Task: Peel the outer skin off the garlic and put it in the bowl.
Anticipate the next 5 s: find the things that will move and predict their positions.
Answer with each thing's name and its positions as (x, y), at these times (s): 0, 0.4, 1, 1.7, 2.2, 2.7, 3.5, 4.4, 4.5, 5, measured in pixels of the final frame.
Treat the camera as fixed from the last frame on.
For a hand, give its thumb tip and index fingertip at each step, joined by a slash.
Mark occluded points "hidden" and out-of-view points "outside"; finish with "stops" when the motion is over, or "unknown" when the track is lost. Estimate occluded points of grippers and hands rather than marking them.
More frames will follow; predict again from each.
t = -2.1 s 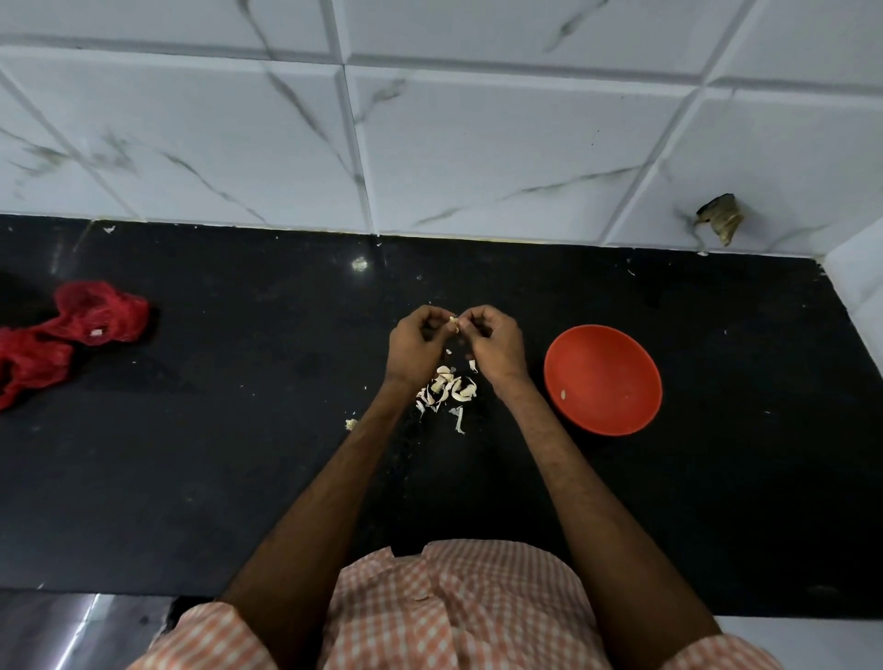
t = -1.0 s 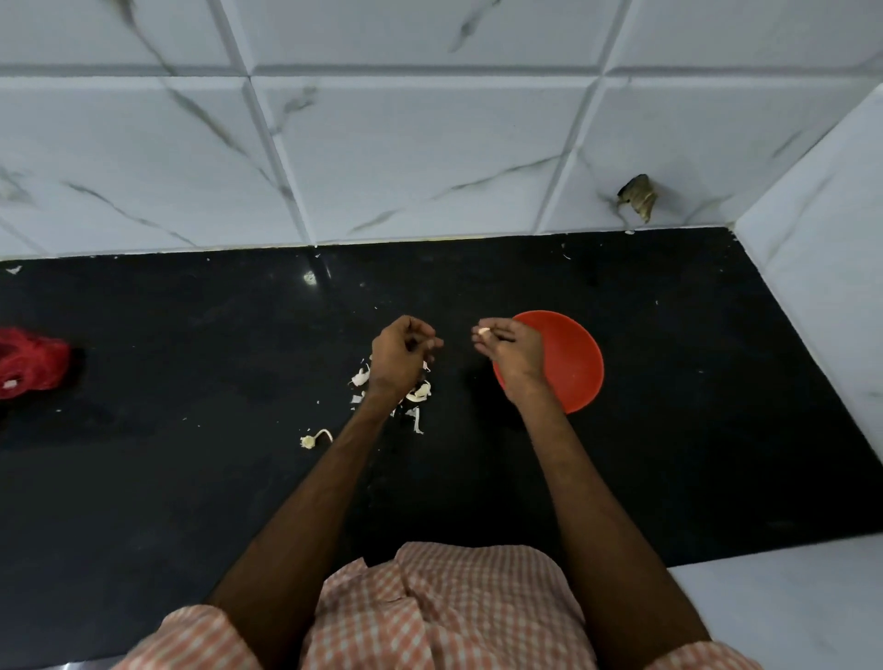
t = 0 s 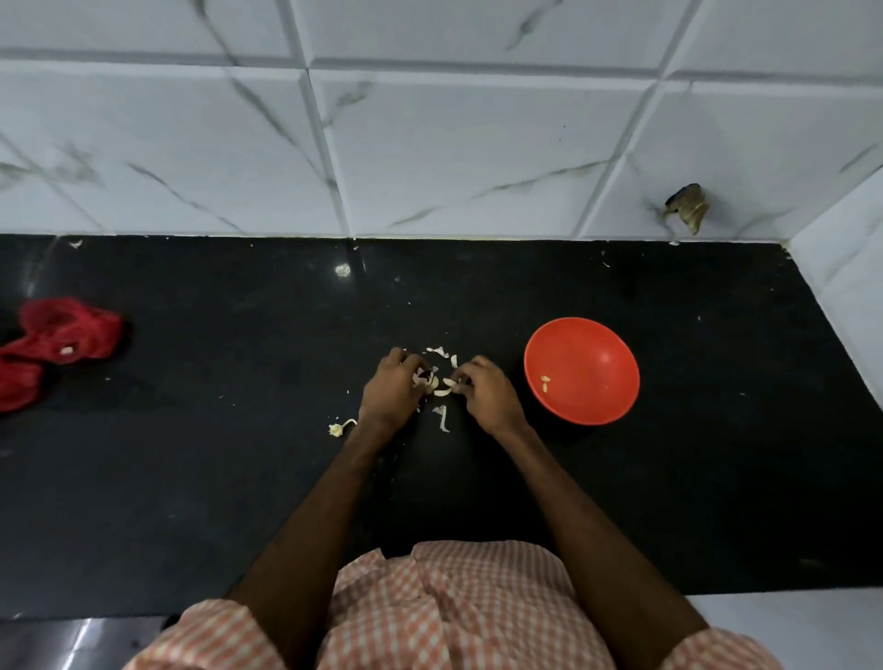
slender garlic clove: hidden (449, 370) (450, 363) (448, 368) (449, 364) (453, 360) (451, 347) (448, 341) stops
left hand: (428, 385)/(424, 371) (443, 368)/(446, 371) (447, 364)/(447, 370) (443, 369)/(444, 375) (442, 365)/(444, 377) (442, 361)/(438, 379) (439, 349)/(449, 368) (442, 342)/(441, 361) (440, 341)/(439, 360) (433, 344)/(435, 363)
right hand: (454, 387)/(453, 381) (457, 371)/(457, 372) (454, 361)/(450, 378) (453, 364)/(455, 380) (451, 367)/(449, 368) (457, 361)/(453, 361) (459, 350)/(453, 351) (453, 343)/(445, 338) (452, 338)/(445, 335) (461, 333)/(456, 332)

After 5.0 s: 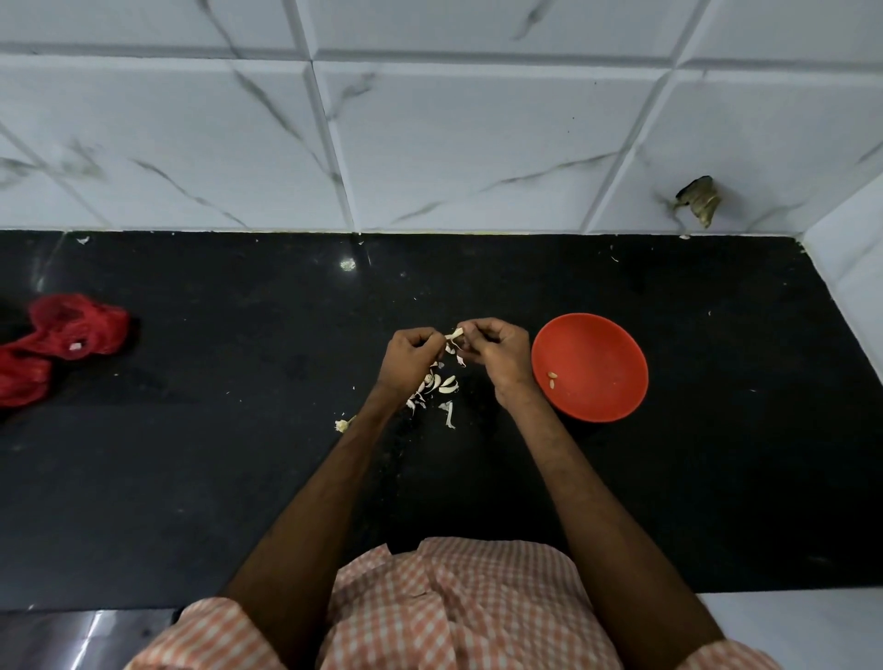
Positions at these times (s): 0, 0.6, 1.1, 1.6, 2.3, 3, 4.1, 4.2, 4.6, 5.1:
left hand: (439, 341)/(441, 360) (448, 329)/(456, 349) (451, 338)/(452, 351) (451, 335)/(455, 348) (460, 343)/(452, 353) (442, 347)/(445, 361) (439, 339)/(445, 351) (442, 341)/(448, 353) (439, 338)/(445, 350) (436, 345)/(433, 338)
right hand: (467, 330)/(462, 328) (467, 333)/(469, 330) (475, 326)/(466, 334) (479, 330)/(470, 324) (471, 335)/(465, 353) (456, 345)/(454, 346) (455, 334)/(449, 334) (454, 337)/(450, 336) (450, 336)/(444, 329) (454, 338)/(454, 333)

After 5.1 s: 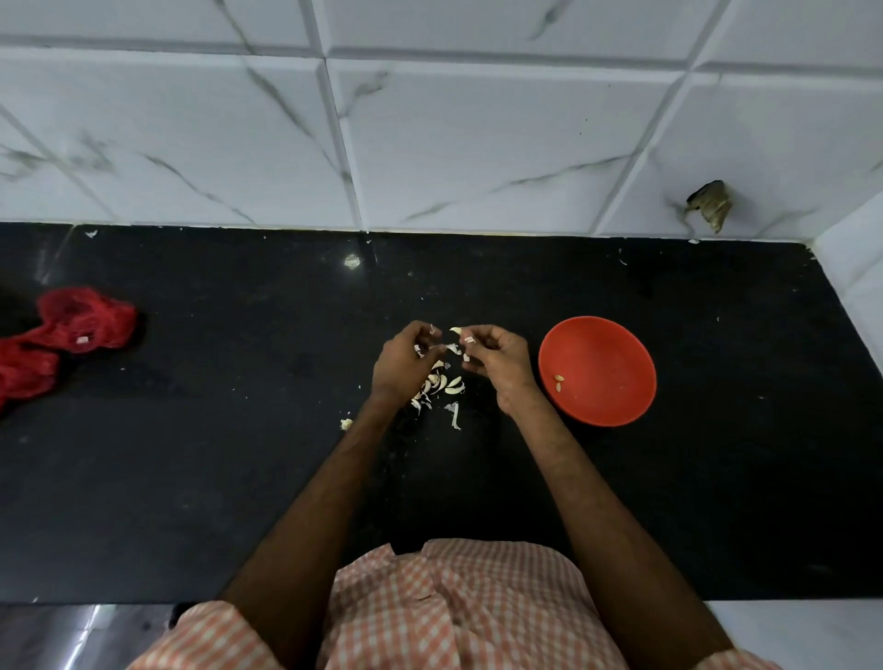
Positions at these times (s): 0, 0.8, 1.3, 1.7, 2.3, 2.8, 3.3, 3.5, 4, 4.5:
left hand: (443, 346)/(440, 339) (455, 341)/(456, 343) (460, 338)/(453, 339) (461, 341)/(452, 337) (452, 341)/(451, 341) (455, 340)/(453, 344) (443, 328)/(445, 329) (442, 330)/(446, 324) (454, 332)/(452, 328) (460, 338)/(462, 328)

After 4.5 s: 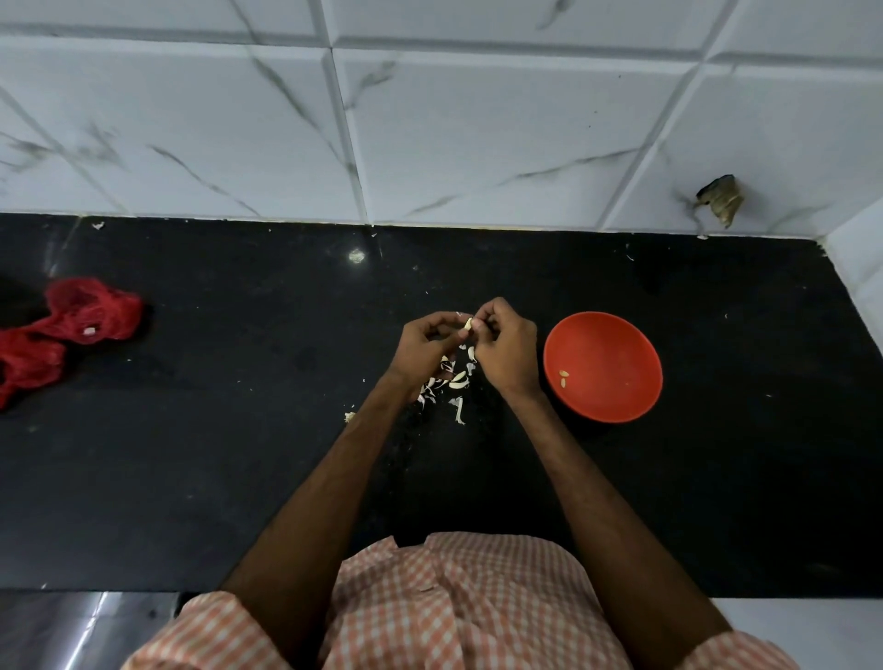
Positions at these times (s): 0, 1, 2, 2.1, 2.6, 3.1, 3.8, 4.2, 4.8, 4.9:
slender garlic clove: (468, 323) (459, 330) (563, 368) stops
plump garlic clove: hidden hidden hidden hidden (463, 374) (463, 361) (467, 352) (466, 343) (476, 336) (483, 333)
left hand: (465, 332)/(467, 323) (459, 343)/(450, 327) (450, 389)/(450, 374) (449, 385)/(448, 371) (455, 371)/(450, 370) (457, 360)/(448, 373) (456, 353)/(452, 369) (460, 346)/(456, 360) (454, 352)/(452, 365) (450, 350)/(447, 367)
right hand: (478, 326)/(478, 324) (472, 332)/(465, 332) (489, 364)/(482, 353) (468, 389)/(465, 376) (475, 375)/(471, 375) (474, 365)/(469, 365) (469, 355)/(472, 349) (472, 333)/(465, 327) (485, 338)/(476, 332) (491, 336)/(483, 329)

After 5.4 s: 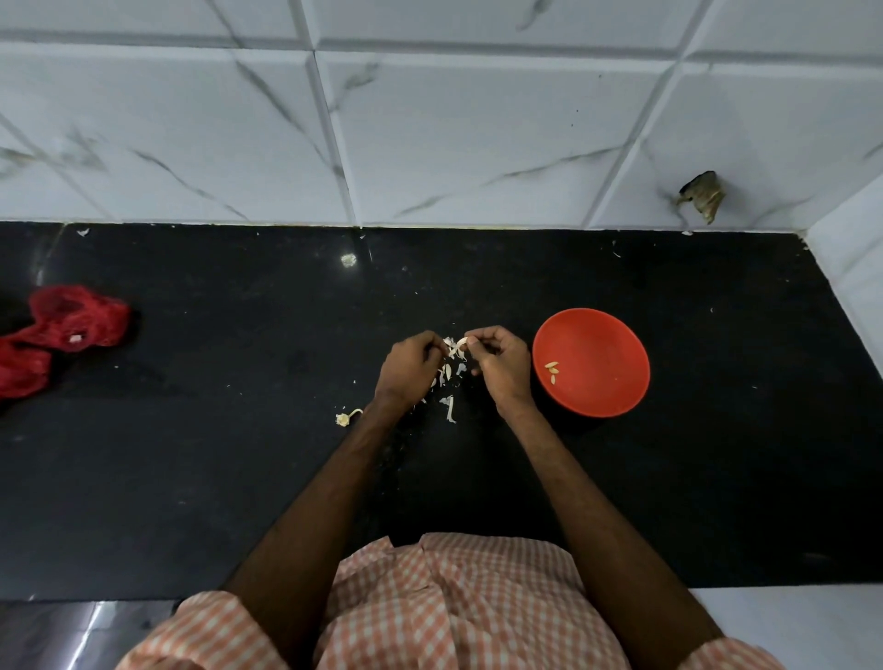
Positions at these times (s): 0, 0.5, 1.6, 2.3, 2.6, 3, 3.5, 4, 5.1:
plump garlic clove: (462, 341) (462, 340) (459, 348) (455, 342) (454, 336) (463, 326) (464, 323) (466, 323) (463, 337)
left hand: (433, 349)/(445, 354) (455, 351)/(452, 353) (454, 354)/(453, 359) (453, 347)/(451, 351) (451, 337)/(450, 351) (455, 334)/(456, 342) (455, 323)/(457, 343) (457, 327)/(460, 339) (456, 334)/(449, 345)
right hand: (471, 341)/(467, 337) (472, 342)/(469, 336) (468, 347)/(465, 345) (460, 330)/(453, 358) (457, 329)/(458, 339) (466, 331)/(463, 330) (467, 330)/(465, 319) (471, 331)/(468, 318) (472, 337)/(467, 337)

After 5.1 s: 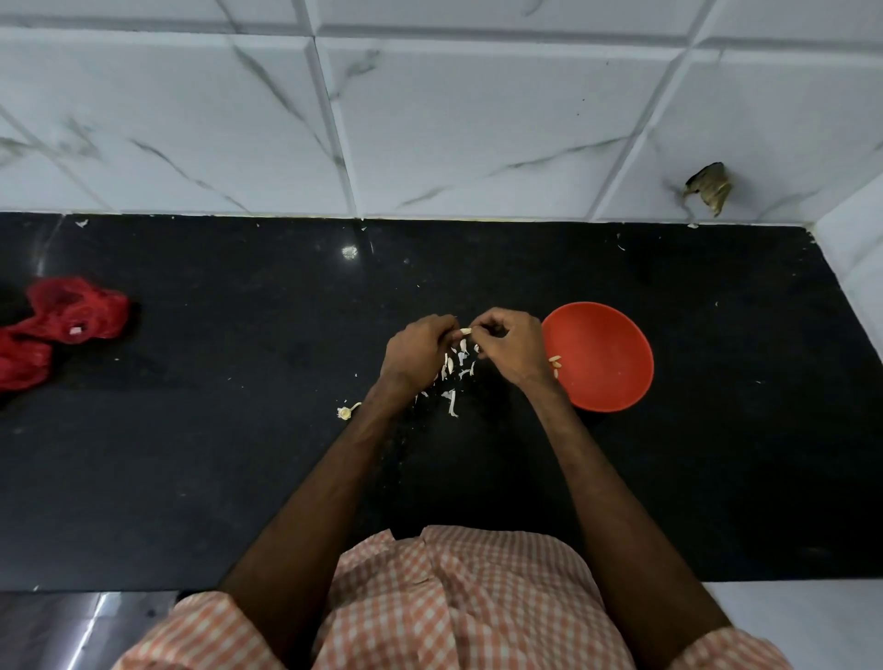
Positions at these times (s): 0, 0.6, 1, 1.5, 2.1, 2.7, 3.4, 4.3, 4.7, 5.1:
left hand: (458, 327)/(451, 339) (458, 327)/(456, 338) (452, 321)/(457, 330) (447, 319)/(452, 335) (467, 324)/(467, 339) (464, 322)/(464, 330) (450, 332)/(448, 335) (463, 324)/(463, 324) (464, 327)/(460, 331) (461, 320)/(454, 324)
right hand: (474, 330)/(470, 330) (474, 326)/(469, 328) (472, 320)/(466, 322) (473, 323)/(465, 319) (476, 319)/(469, 323) (466, 320)/(465, 314) (482, 316)/(477, 313) (478, 310)/(474, 313) (472, 313)/(469, 311) (464, 321)/(460, 313)

